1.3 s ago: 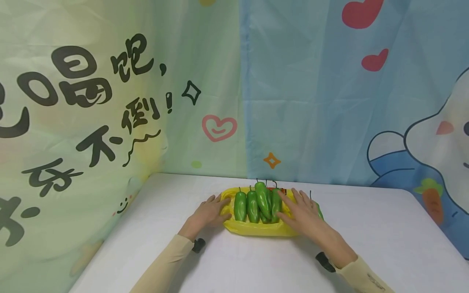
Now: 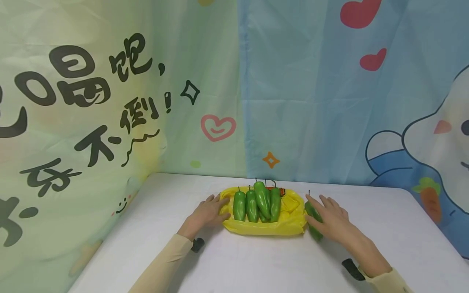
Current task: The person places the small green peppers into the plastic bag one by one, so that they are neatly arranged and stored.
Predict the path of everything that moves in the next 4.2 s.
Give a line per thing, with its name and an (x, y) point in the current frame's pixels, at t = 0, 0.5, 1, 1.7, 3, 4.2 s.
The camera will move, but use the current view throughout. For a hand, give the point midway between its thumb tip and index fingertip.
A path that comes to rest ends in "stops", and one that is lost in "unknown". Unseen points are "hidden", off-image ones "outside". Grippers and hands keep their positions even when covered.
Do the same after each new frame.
small green pepper: (314, 220) (314, 220) (314, 220) (313, 219) (315, 212) (310, 207)

